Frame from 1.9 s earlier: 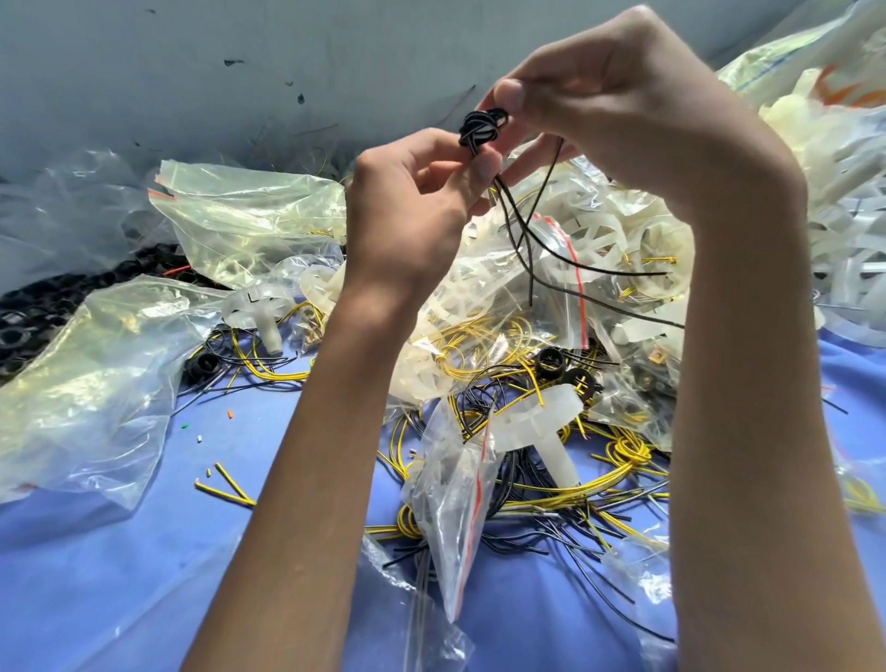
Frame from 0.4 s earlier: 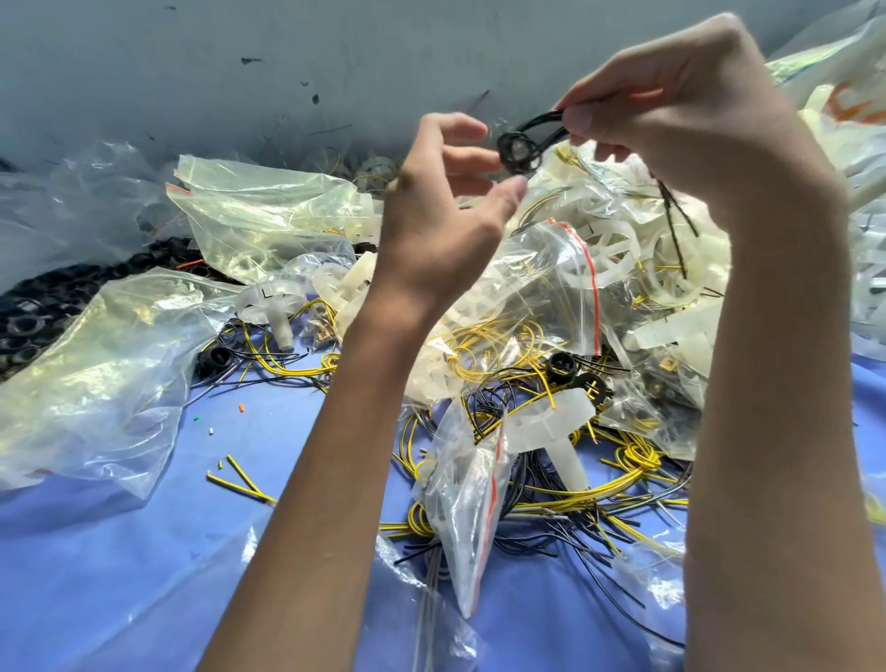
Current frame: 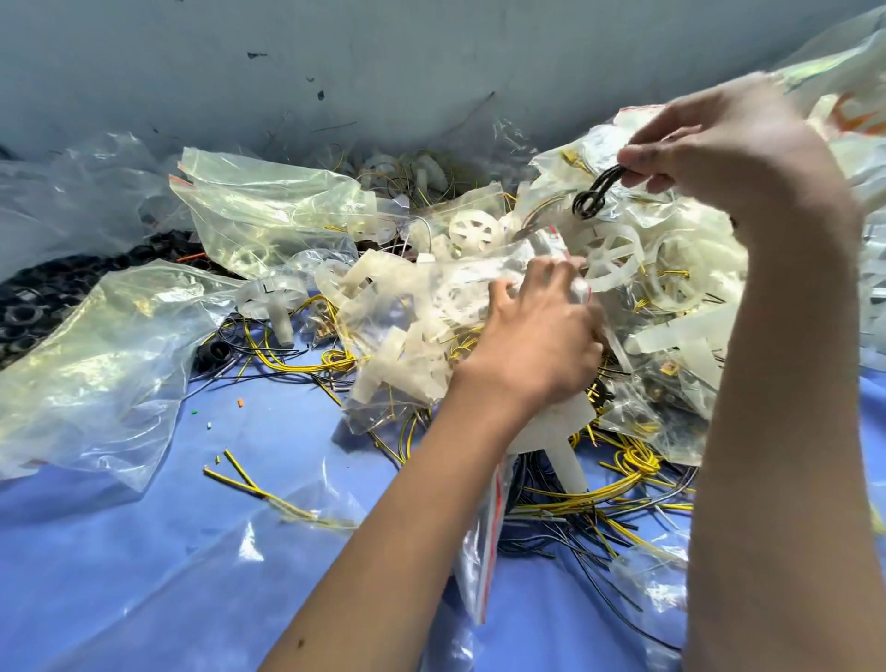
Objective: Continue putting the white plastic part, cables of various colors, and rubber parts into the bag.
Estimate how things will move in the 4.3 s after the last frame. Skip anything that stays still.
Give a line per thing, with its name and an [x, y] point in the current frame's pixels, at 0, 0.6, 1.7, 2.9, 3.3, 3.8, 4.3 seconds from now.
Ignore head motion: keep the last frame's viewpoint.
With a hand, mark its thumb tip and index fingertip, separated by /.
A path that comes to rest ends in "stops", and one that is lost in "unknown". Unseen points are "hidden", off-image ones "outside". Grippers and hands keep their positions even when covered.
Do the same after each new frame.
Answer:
large clear zip bag with red seal: [450, 319] [492, 325] [482, 309] [468, 286] [472, 268] [458, 248] [460, 235]
knotted black cable bundle: [598, 191] [543, 227] [454, 319] [464, 307] [471, 282] [457, 264] [460, 249]
left hand: [599, 335]/[601, 315] [493, 267]/[501, 244] [498, 167]/[506, 112] [451, 121]/[471, 106] [436, 268]/[441, 278] [364, 255]/[383, 268] [397, 197]/[375, 258]
right hand: [615, 153]/[618, 158] [565, 182]/[558, 195] [498, 233]/[510, 243] [432, 188]/[478, 245] [495, 142]/[470, 175] [506, 101]/[484, 128] [524, 51]/[564, 141]

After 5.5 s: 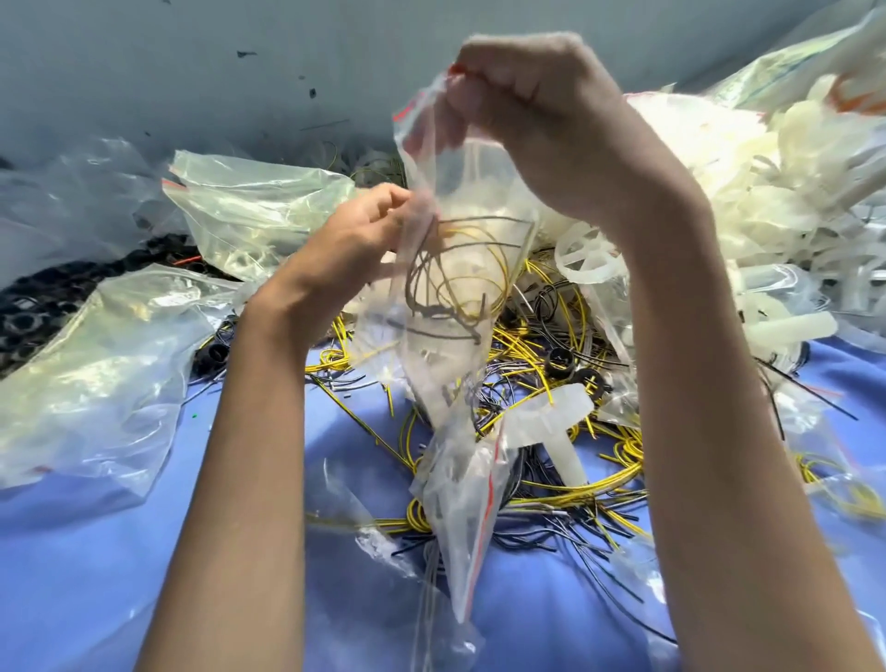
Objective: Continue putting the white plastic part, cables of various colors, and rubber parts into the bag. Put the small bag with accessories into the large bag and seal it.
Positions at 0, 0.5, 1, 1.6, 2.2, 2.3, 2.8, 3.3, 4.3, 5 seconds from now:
large clear zip bag with red seal: [450, 263] [405, 206] [414, 207] [468, 290] [472, 303] stops
knotted black cable bundle: [446, 277] [409, 245] [425, 251] [458, 312] [471, 317] stops
small clear bag of dark accessories: [619, 381] [619, 381] [619, 381] [619, 381] [619, 381] [619, 381] [681, 394] [656, 346] [564, 219] [460, 110]
left hand: [434, 204]/[437, 221] [339, 102]/[346, 126] [355, 122]/[366, 121] [487, 186]/[469, 178] [643, 401]/[660, 370] [640, 402]/[658, 370] [639, 374]/[631, 366] [603, 297]/[581, 296] [554, 256]/[552, 235] [430, 112]/[472, 140]
right hand: [453, 85]/[456, 136] [463, 119]/[481, 148] [449, 197]/[460, 213] [496, 216]/[501, 230] [622, 109]/[624, 151] [621, 111]/[622, 152] [611, 120]/[608, 152] [587, 141]/[587, 168] [530, 122]/[534, 127] [494, 131]/outside

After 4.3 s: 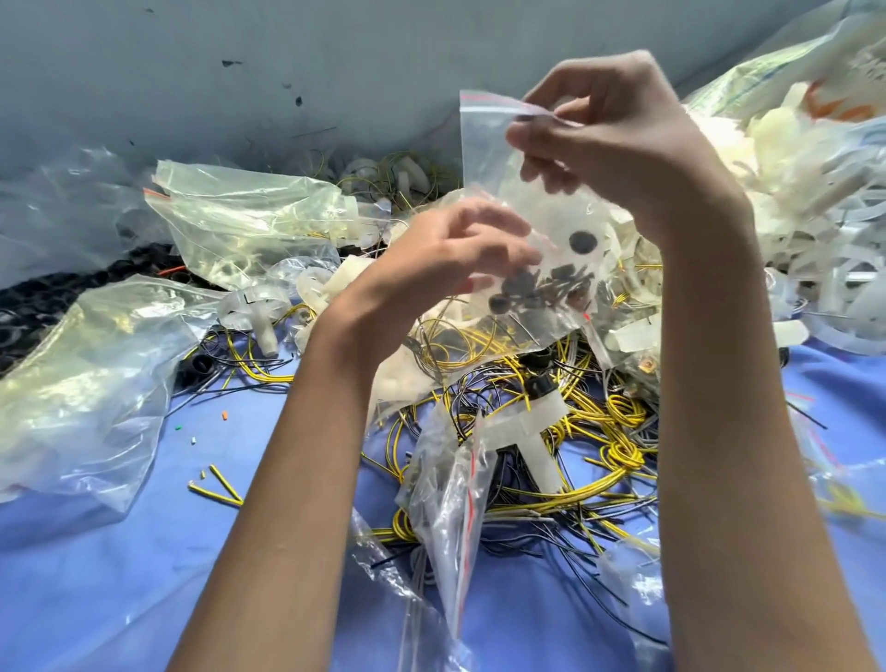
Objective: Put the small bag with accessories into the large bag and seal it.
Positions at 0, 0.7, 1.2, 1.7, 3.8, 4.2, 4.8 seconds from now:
knotted black cable bundle: [443, 339] [443, 339] [443, 339] [443, 339] [445, 361] hidden hidden
small clear bag of dark accessories: [540, 229] [436, 123] [447, 176] [463, 138] hidden hidden hidden
left hand: [534, 264]/[533, 242] [409, 123]/[451, 151] [365, 103]/[411, 139] [486, 152]/[465, 128] [485, 194]/[505, 222] [577, 315]/[590, 325] [570, 336]/[556, 346]
right hand: [508, 132]/[512, 137] [473, 141]/[485, 8] [460, 158]/[492, 184] [475, 151]/[486, 147] unknown

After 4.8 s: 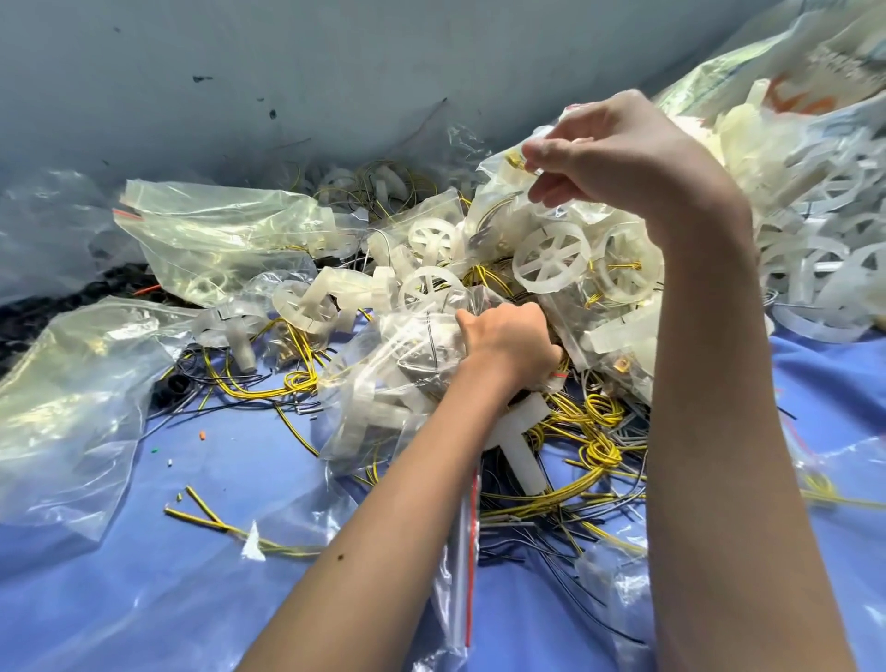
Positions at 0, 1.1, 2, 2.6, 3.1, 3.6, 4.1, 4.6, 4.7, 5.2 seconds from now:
large clear zip bag with red seal: [408, 367] [408, 367] [408, 367] [408, 367] [456, 348] [435, 338] [421, 339] [425, 377] [435, 284] [426, 302]
knotted grey cable bundle: hidden [442, 172] [419, 150] [472, 176] [510, 275] [398, 317] [401, 360] hidden hidden hidden
left hand: [547, 339]/[533, 349] [447, 225]/[445, 232] [440, 158]/[417, 164] [449, 243]/[475, 220] [456, 276]/[466, 286] [428, 179]/[466, 172] [419, 194]/[458, 173] [563, 327]/[593, 329] [547, 364]/[597, 361] [503, 380]/[538, 382]
right hand: [523, 143]/[523, 168] [469, 133]/[474, 163] [422, 140]/[407, 205] [496, 157]/[494, 157] [520, 244]/[529, 252] [419, 281]/[428, 292] [438, 314]/[418, 307] [483, 232]/[492, 255] [488, 225]/[495, 253] [477, 238]/[482, 259]

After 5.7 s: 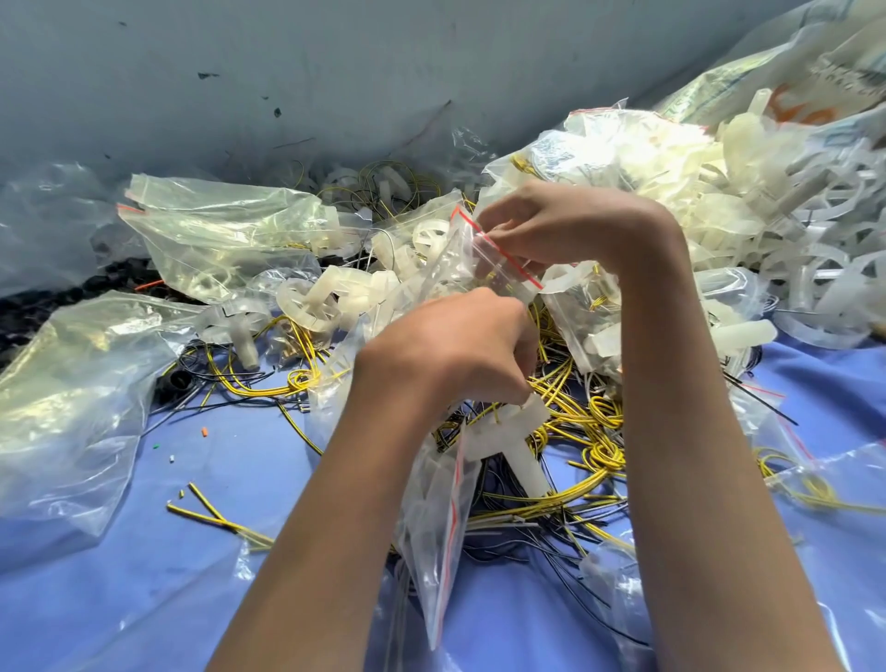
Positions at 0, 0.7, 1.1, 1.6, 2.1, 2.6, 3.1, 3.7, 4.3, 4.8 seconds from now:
large clear zip bag with red seal: [443, 284] [431, 354] [431, 352] [427, 360] [429, 350] [416, 343] [416, 365] [383, 307] [420, 264] [414, 249]
knotted grey cable bundle: hidden [412, 389] [414, 387] [409, 390] [404, 385] [404, 384] [378, 392] [363, 320] [393, 297] [383, 317]
black rubber ring: hidden [483, 233] [477, 225] [448, 370] [452, 375] [445, 374] [434, 384] [391, 331] [436, 280] [422, 287]
left hand: [512, 377]/[526, 371] [503, 245]/[513, 226] [500, 230]/[489, 220] [479, 241]/[465, 266] [402, 259]/[428, 234] [388, 234]/[401, 249] [451, 255]/[444, 289] [320, 179]/[327, 167] [358, 181]/[361, 196] [291, 118]/[297, 127]
right hand: [470, 242]/[475, 266] [477, 270]/[480, 275] [436, 295]/[479, 276] [444, 300]/[445, 274] [434, 259]/[425, 253] [442, 274]/[431, 276] [439, 318]/[426, 302] [442, 236]/[436, 241] [481, 142]/[482, 135] [510, 94]/[513, 70]

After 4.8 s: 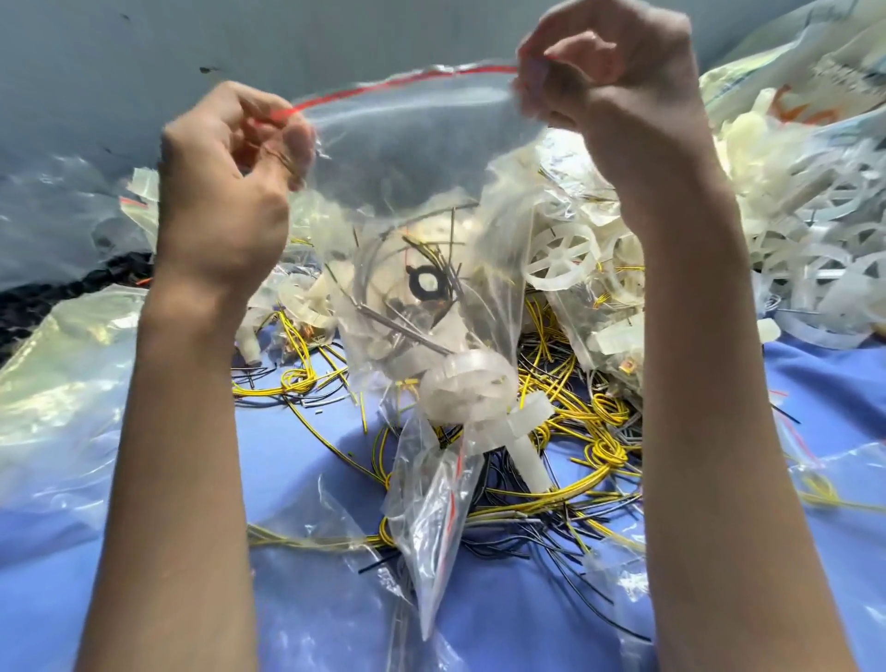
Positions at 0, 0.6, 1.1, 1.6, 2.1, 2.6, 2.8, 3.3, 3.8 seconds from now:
large clear zip bag with red seal: [422, 242] [406, 275] [390, 295] [415, 259] [391, 264] [393, 275] stops
knotted black cable bundle: [415, 249] [385, 275] [376, 295] [408, 262] [377, 275] [377, 285] [380, 285] [387, 278] [385, 278]
knotted grey cable bundle: [388, 312] [378, 327] [365, 341] [387, 318] [371, 337] stops
black rubber ring: [428, 283] [399, 307] [387, 320] [420, 293] [395, 306] stops
left hand: [298, 111]/[304, 120] [300, 123]/[271, 109] [285, 146]/[253, 140] [308, 140]/[273, 119] [257, 129]/[265, 115] [284, 139]/[270, 128] [286, 136]/[269, 128] [311, 163]/[290, 152] [306, 160]/[275, 137]
right hand: [518, 90]/[521, 65] [493, 187]/[496, 183] [481, 202]/[477, 191] [527, 110]/[518, 80] [492, 143]/[499, 127] [490, 163]/[486, 178] [495, 174]/[497, 186] [494, 156]/[491, 165] [489, 169]/[492, 175]

